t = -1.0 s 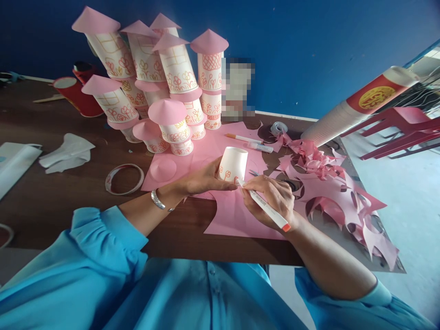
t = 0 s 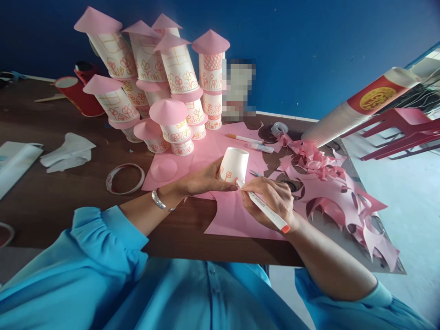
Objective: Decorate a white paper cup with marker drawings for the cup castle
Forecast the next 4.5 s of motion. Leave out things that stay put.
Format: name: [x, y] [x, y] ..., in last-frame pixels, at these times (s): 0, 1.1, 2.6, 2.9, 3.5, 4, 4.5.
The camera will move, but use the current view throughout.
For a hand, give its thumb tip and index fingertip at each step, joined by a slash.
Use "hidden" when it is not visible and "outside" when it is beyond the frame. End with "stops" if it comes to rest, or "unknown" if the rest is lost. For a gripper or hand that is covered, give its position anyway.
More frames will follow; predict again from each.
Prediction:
white marker with red end: [266, 210] [268, 208] [272, 213] [277, 209] [272, 209] [269, 209] [265, 208]

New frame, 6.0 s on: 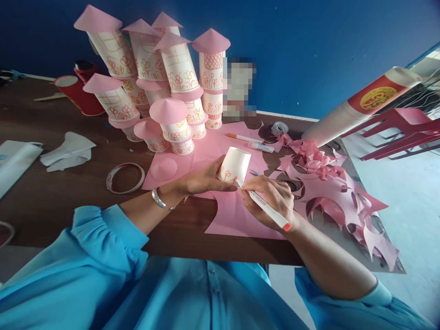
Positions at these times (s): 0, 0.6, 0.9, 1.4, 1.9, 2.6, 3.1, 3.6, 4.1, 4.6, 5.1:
white marker with red end: [266, 207] [265, 206] [267, 206] [268, 207] [270, 206] [268, 207] [269, 208] [266, 208] [282, 205] [273, 203] [269, 208]
right hand: [243, 187]/[243, 193] [243, 185]/[244, 192] [246, 184]/[245, 191] [244, 185]/[245, 191] [248, 184]/[247, 191] [245, 185]/[246, 193] [246, 186]/[246, 194] [245, 186]/[244, 194] [252, 183]/[255, 186] [248, 184]/[248, 186] [244, 186]/[246, 192]

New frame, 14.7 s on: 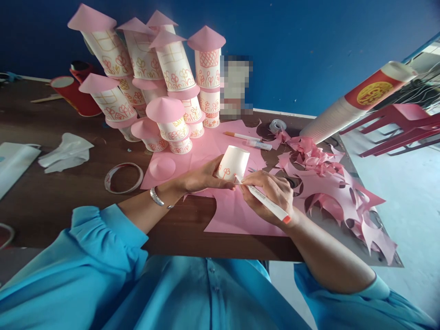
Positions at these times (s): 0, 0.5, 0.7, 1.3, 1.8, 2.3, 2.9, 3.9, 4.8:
white paper cup with red flower drawings: [233, 163] [233, 164] [233, 163] [233, 164] [233, 164] [232, 163] [233, 163] [228, 155] [229, 153]
white marker with red end: [266, 202] [268, 201] [269, 202] [270, 200] [269, 202] [269, 201] [268, 202] [276, 191] [279, 202]
left hand: [239, 187]/[239, 168] [239, 186]/[240, 168] [240, 187]/[239, 169] [239, 188]/[239, 169] [239, 187]/[239, 170] [238, 186]/[238, 171] [239, 186]/[239, 169] [227, 173]/[236, 155] [226, 172]/[233, 165]
right hand: [242, 181]/[243, 188] [245, 180]/[245, 187] [245, 180]/[246, 188] [247, 178]/[248, 186] [246, 179]/[246, 188] [248, 178]/[249, 188] [246, 180]/[247, 189] [255, 173]/[252, 171] [258, 191]/[253, 166]

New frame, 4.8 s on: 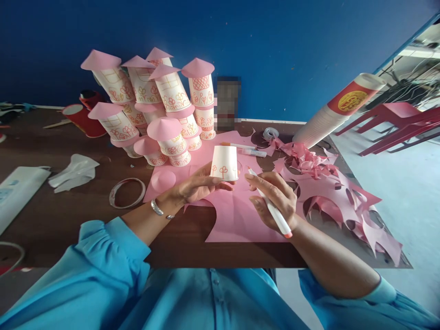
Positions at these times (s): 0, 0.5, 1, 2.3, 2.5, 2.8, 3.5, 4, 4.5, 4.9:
white paper cup with red flower drawings: [224, 163] [223, 163] [223, 164] [225, 167] [225, 167] [225, 166] [224, 166] [220, 162] [224, 167] [228, 173]
white marker with red end: [271, 206] [266, 207] [263, 208] [265, 205] [266, 203] [266, 204] [264, 189] [260, 169] [255, 165] [257, 161]
left hand: [222, 181]/[229, 174] [221, 180]/[230, 169] [223, 182]/[231, 168] [225, 185]/[234, 173] [225, 187]/[234, 174] [224, 186]/[234, 171] [226, 187]/[231, 172] [228, 185]/[228, 167] [236, 190]/[225, 160] [232, 193]/[226, 164]
right hand: [252, 197]/[244, 175] [246, 191]/[243, 191] [242, 196]/[241, 192] [243, 189]/[242, 192] [245, 188]/[242, 189] [244, 188]/[240, 185] [249, 184]/[246, 172] [242, 179]/[256, 150] [239, 177]/[251, 147] [248, 175]/[251, 146]

